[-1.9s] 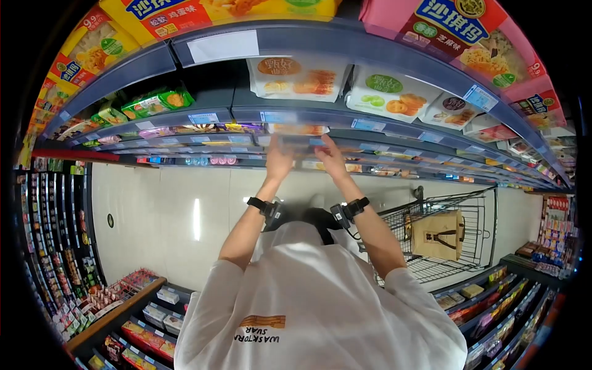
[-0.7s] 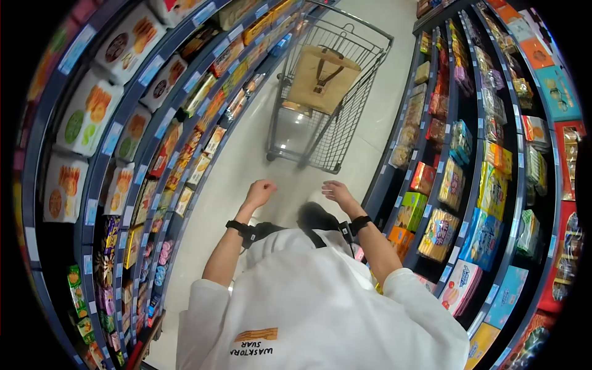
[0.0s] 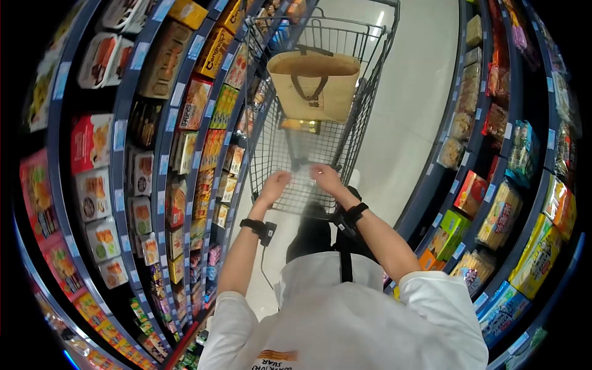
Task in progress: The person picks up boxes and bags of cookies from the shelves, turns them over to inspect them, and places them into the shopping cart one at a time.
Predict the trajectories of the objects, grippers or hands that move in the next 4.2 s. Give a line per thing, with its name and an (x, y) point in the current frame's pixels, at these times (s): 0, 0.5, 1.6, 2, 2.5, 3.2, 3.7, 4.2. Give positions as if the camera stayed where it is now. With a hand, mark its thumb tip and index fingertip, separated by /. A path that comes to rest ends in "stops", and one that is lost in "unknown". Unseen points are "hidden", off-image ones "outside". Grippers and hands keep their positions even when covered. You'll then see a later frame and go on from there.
dark brown and gold cookie pack: (300, 125) (300, 125) (306, 146) (296, 149) (252, 208) (170, 161) (157, 135) (156, 134)
left hand: (287, 177)/(289, 176) (287, 137)/(284, 136) (290, 142)/(284, 144) (275, 159)/(273, 157) (236, 237)/(236, 233) (160, 192)/(161, 192) (148, 159)/(146, 157) (150, 166)/(144, 160)
right hand: (312, 172)/(311, 169) (314, 145)/(317, 142) (320, 150)/(324, 146) (318, 145)/(317, 141) (261, 189)/(258, 179) (166, 141)/(168, 135) (155, 115)/(155, 105) (166, 119)/(163, 106)

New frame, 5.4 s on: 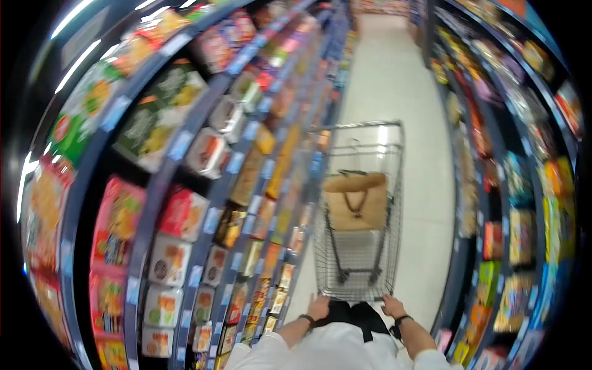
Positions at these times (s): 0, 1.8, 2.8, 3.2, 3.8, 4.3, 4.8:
metal shopping cart: (357, 215) (352, 238) (340, 291) (336, 313) (324, 345) outside outside
left hand: (326, 308)/(327, 298) (326, 346)/(325, 335) outside/(310, 362) outside/(305, 369) outside outside outside
right hand: (382, 307)/(383, 296) (383, 315)/(383, 304) (365, 352)/(366, 346) outside/(355, 367) outside outside outside

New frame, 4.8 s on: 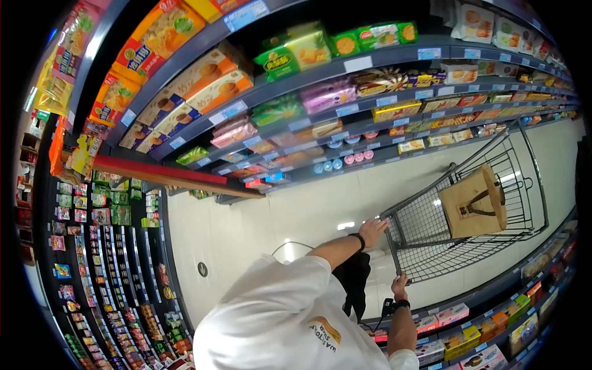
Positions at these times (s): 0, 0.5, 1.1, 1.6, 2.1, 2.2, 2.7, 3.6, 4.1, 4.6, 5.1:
metal shopping cart: (461, 211) (446, 214) (447, 219) (451, 221) (447, 223) (446, 223) (440, 225) (444, 222) stops
pink wafer pack: (233, 134) (233, 134) (233, 134) (233, 134) (233, 134) (233, 134) (233, 134) (230, 136) (234, 137) (239, 164) (324, 226)
left hand: (374, 238)/(387, 223) (358, 244)/(373, 227) (355, 243)/(371, 231) (352, 248)/(360, 235) (292, 255)/(294, 251) (286, 252)/(288, 249) (252, 236)/(255, 234) (215, 148)/(203, 142) (220, 151)/(214, 145) (221, 177)/(215, 170) (303, 215)/(301, 213)
right hand: (397, 276)/(401, 269) (388, 283)/(390, 274) (385, 283)/(390, 275) (384, 282)/(388, 276) (377, 289)/(382, 283) (374, 289)/(379, 281) (362, 266)/(367, 262) (239, 138)/(241, 124) (234, 143)/(237, 130) (238, 170)/(246, 154) (339, 233)/(346, 233)

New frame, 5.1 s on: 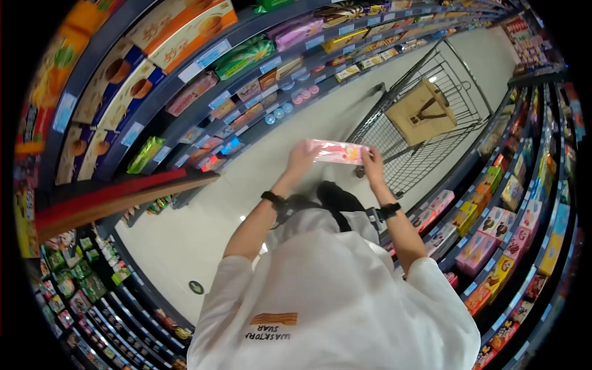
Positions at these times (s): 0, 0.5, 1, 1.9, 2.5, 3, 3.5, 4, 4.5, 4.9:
pink wafer pack: (338, 153) (378, 159) (379, 158) (364, 155) stops
pink wafer pack: (191, 93) (191, 93) (191, 93) (191, 93) (191, 93) (191, 93) (192, 99) (192, 106) (220, 140) (286, 157)
left hand: (320, 148)/(313, 148) (366, 152)/(362, 147) (383, 142)/(379, 141) (375, 146)/(371, 147) (266, 179)/(267, 177) (210, 161)/(208, 156) (176, 111)/(168, 108) (177, 122)/(169, 118) (196, 161)/(189, 156) (262, 159)/(258, 159)
right hand: (363, 149)/(364, 148) (398, 158)/(395, 158) (390, 163)/(387, 166) (380, 175)/(379, 176) (367, 182)/(371, 179) (249, 128)/(245, 117) (200, 90)/(201, 84) (207, 100)/(199, 88) (249, 143)/(245, 125) (311, 155)/(315, 147)

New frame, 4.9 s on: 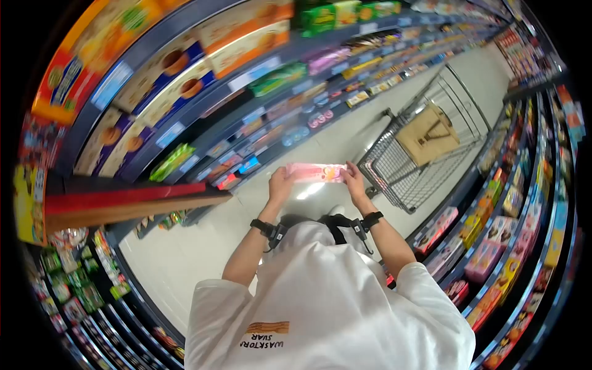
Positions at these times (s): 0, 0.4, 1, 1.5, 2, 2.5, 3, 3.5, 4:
pink wafer pack: (316, 173) (386, 194) (395, 190) (388, 183) (380, 174) (382, 183) stops
left hand: (297, 173)/(292, 173) (378, 185)/(373, 185) (393, 176)/(387, 173) (389, 169)/(382, 166) (381, 168)/(373, 162) (386, 169)/(381, 169) (387, 210)/(382, 208) (314, 236)/(311, 236) (273, 197)/(273, 195)
right hand: (342, 170)/(344, 163) (408, 201)/(406, 199) (413, 203)/(413, 202) (405, 191)/(405, 192) (396, 178)/(396, 180) (403, 194)/(400, 193) (401, 219)/(405, 207) (396, 219)/(401, 210) (330, 168)/(329, 162)

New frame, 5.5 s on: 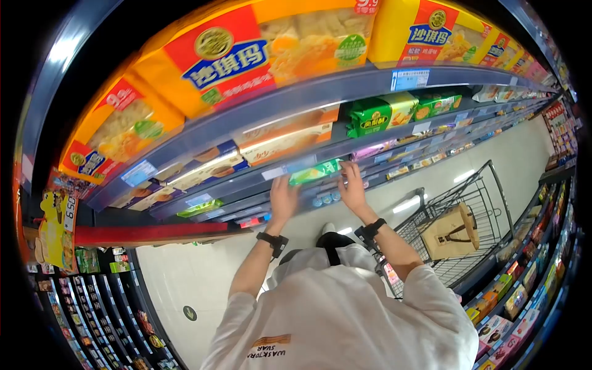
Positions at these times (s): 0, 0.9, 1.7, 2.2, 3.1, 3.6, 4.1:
green wafer pack: (315, 172) (365, 282) (409, 297) (410, 272) (397, 259) stops
left hand: (298, 186)/(292, 178) (350, 279)/(351, 275) (407, 290)/(405, 285) (408, 261)/(406, 256) (404, 265)/(403, 260) (422, 295)/(426, 291) (327, 290)/(328, 284)
right hand: (341, 181)/(343, 165) (386, 292)/(388, 288) (420, 309)/(421, 306) (423, 281)/(420, 281) (410, 278)/(409, 278) (405, 297)/(404, 293) (356, 270)/(354, 266)

